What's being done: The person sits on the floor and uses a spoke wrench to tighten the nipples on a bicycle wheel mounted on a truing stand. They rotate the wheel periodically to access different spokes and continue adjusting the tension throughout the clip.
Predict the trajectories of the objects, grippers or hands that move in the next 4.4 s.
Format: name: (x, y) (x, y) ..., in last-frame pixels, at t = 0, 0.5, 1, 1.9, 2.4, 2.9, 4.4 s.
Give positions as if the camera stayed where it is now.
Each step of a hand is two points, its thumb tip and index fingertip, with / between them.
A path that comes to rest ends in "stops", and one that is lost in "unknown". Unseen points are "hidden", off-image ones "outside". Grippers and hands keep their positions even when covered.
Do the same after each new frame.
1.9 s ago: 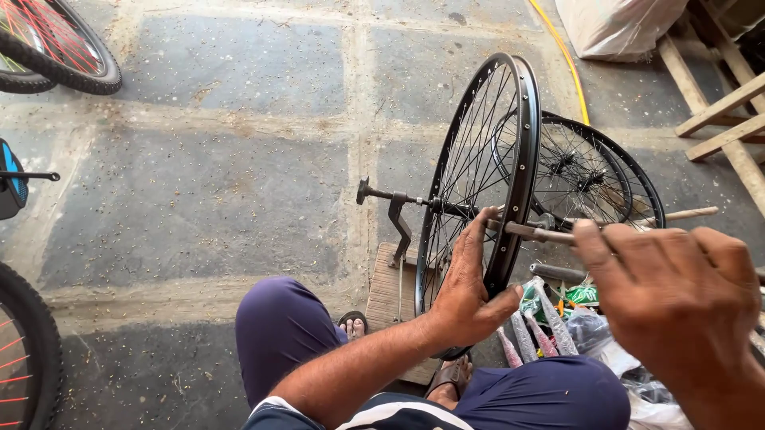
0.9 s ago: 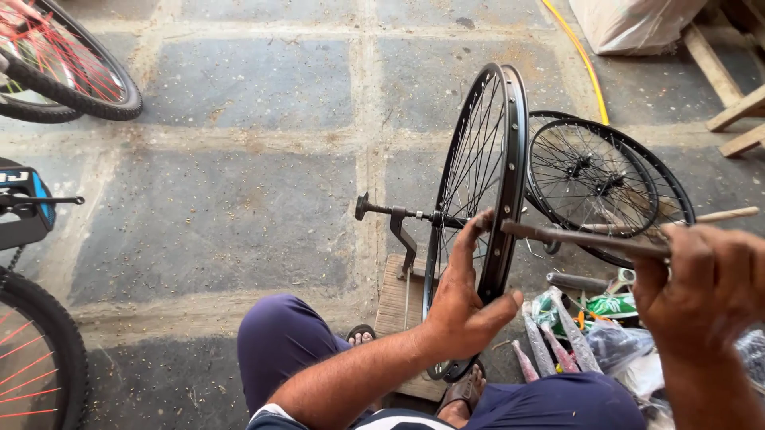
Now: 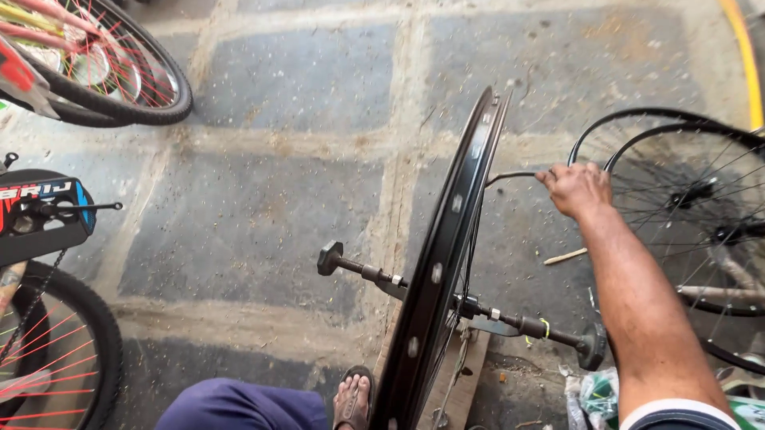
black spoked bicycle wheel without tire: (438, 284) (435, 277) (437, 276) (430, 274) hidden hidden (440, 318)
bent metal crank screwdriver: (528, 174) (518, 192) (521, 190) (520, 192) (518, 194) (530, 176) outside
right hand: (534, 170)/(552, 171) (519, 192)/(543, 200) (524, 193)/(552, 210) (525, 195)/(543, 205) (527, 199)/(550, 213) (532, 177)/(554, 184) outside

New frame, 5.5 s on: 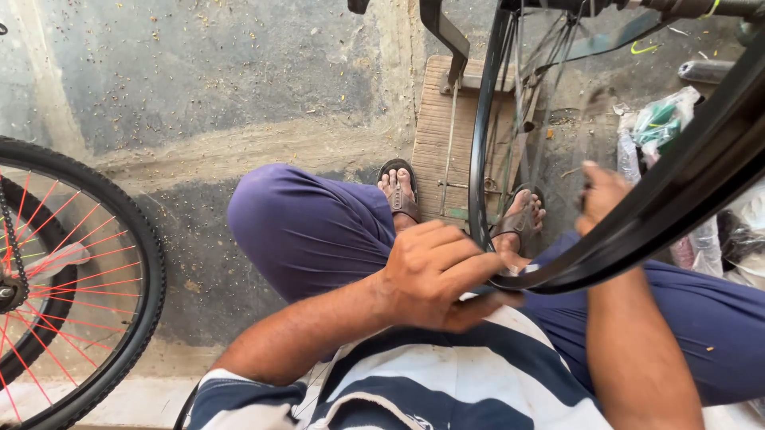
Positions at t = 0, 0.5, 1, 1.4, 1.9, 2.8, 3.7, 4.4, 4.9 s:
black spoked bicycle wheel without tire: (586, 84) (589, 68) (585, 74) (589, 71) (613, 50) (615, 44) (612, 51) (612, 21) (587, 50)
small round metal spoke wrench: hidden hidden hidden hidden (542, 187) (539, 195) (504, 190) (511, 198) (489, 166)
left hand: (504, 297)/(498, 260) (473, 259)/(474, 233) (475, 262)/(480, 238) (493, 283)/(494, 257) (511, 147)/(510, 131) (512, 149)/(514, 138) (511, 160)/(511, 150) (518, 206)/(506, 181) (501, 188)/(500, 163)
right hand: (599, 159)/(598, 156) (511, 167)/(550, 136) (485, 184)/(491, 175) (500, 187)/(503, 176) (538, 182)/(532, 169) (536, 191)/(532, 178) (497, 197)/(500, 184) (499, 228)/(510, 216) (499, 243)/(505, 232)

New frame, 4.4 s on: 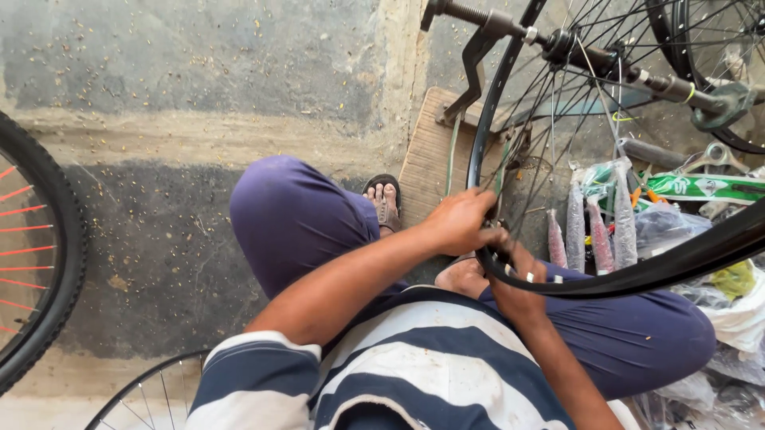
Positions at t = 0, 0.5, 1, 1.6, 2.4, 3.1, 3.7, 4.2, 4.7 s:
black spoked bicycle wheel without tire: (604, 96) (593, 113) (596, 118) (584, 124) (571, 118) (579, 138) stops
small round metal spoke wrench: (498, 229) (485, 197) (488, 225) (492, 232) (465, 212) (517, 194) (525, 201) (495, 234) (492, 229)
left hand: (503, 237)/(493, 213) (495, 218)/(492, 196) (489, 240)/(498, 217) (495, 241)/(490, 222) (484, 203)/(480, 196) (463, 270)/(471, 251) (465, 271)/(474, 252) (466, 270)/(474, 253) (473, 275)/(479, 256)
right hand: (484, 255)/(495, 245) (493, 268)/(498, 258) (504, 279)/(510, 269) (504, 280)/(513, 269) (473, 218)/(473, 208) (517, 195)/(519, 181) (538, 198)/(532, 187) (490, 221)/(487, 225) (501, 202)/(486, 225)

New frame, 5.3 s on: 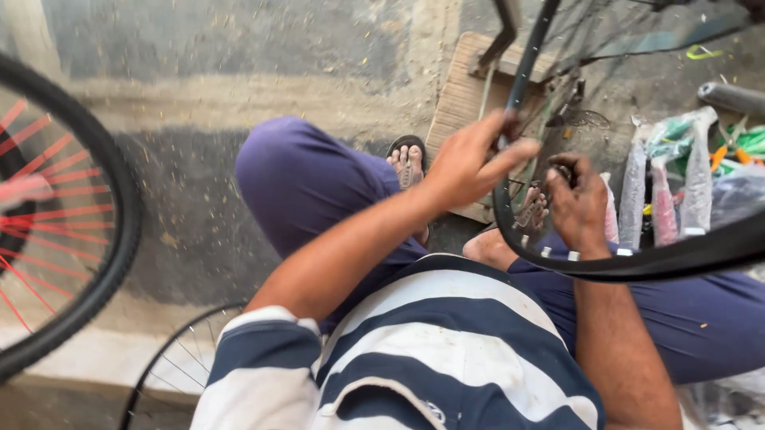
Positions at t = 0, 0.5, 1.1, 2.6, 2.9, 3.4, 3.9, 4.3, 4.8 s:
black spoked bicycle wheel without tire: (639, 78) (661, 58) (657, 60) (668, 43) (663, 47) (660, 57) (659, 53) (661, 54) (661, 24)
small round metal spoke wrench: (558, 177) (565, 187) (549, 195) (544, 181) (527, 183) (530, 178) (560, 181) (525, 182) (521, 171)
left hand: (532, 164)/(520, 132) (563, 159)/(541, 100) (564, 157)/(543, 99) (554, 160)/(539, 92) (553, 163)/(539, 95) (555, 163)/(540, 96) (548, 142)/(539, 106) (534, 156)/(539, 141) (522, 180)/(514, 149)
right hand: (550, 171)/(554, 161) (560, 186)/(561, 172) (551, 190)/(549, 178) (537, 190)/(540, 169) (527, 191)/(529, 172) (514, 178)/(527, 175) (555, 184)/(557, 166) (527, 184)/(528, 170) (526, 168)/(523, 162)

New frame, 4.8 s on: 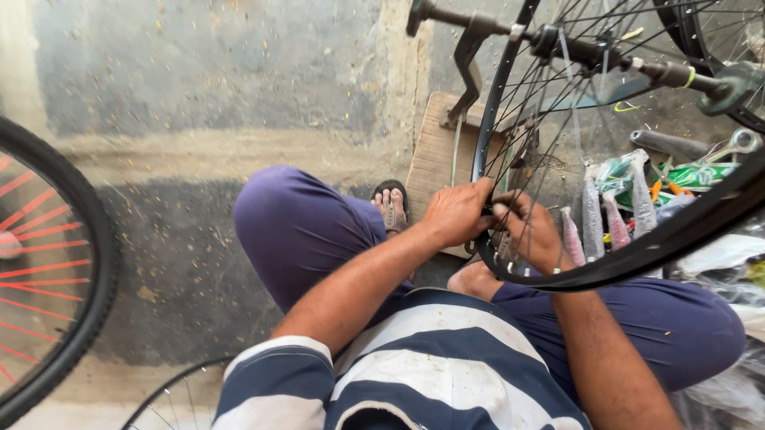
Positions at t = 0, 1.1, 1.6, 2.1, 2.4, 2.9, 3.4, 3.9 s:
black spoked bicycle wheel without tire: (592, 90) (573, 146) (575, 143) (580, 137) (580, 121) (586, 121) (590, 117) (593, 116)
small round metal spoke wrench: (494, 211) (523, 197) (522, 199) (497, 220) (494, 222) (496, 217) (520, 211) (501, 224)
left hand: (496, 219)/(486, 193) (466, 276)/(476, 256) (471, 277)/(480, 258) (487, 277)/(490, 247) (520, 190)/(502, 152) (518, 193)/(507, 163) (517, 184)/(510, 165) (511, 203)/(510, 190)
right hand: (498, 208)/(494, 203) (532, 193)/(536, 186) (531, 195)/(543, 186) (503, 218)/(500, 206) (502, 224)/(498, 212) (488, 219)/(493, 213) (514, 221)/(516, 207) (503, 222)/(503, 207)

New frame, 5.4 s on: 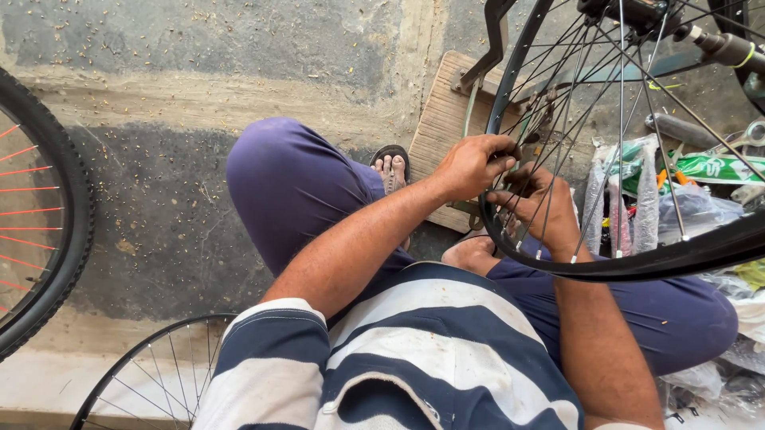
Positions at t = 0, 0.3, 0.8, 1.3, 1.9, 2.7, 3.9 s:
black spoked bicycle wheel without tire: (628, 78) (628, 73) (644, 92) (609, 109) (603, 115) (611, 89) (622, 92)
small round metal spoke wrench: (502, 185) (498, 184) (501, 168) (536, 190) (530, 189) (503, 199) (526, 194)
left hand: (513, 162)/(514, 150) (512, 161)/(513, 149) (548, 215)/(549, 191) (471, 247)/(483, 226) (472, 249)/(483, 229) (535, 172)/(511, 117) (523, 154)/(520, 140)
right hand: (494, 195)/(505, 182) (487, 189)/(500, 181) (503, 170)/(507, 160) (543, 189)/(550, 182) (536, 188)/(544, 180) (511, 205)/(507, 189) (524, 196)/(522, 178)

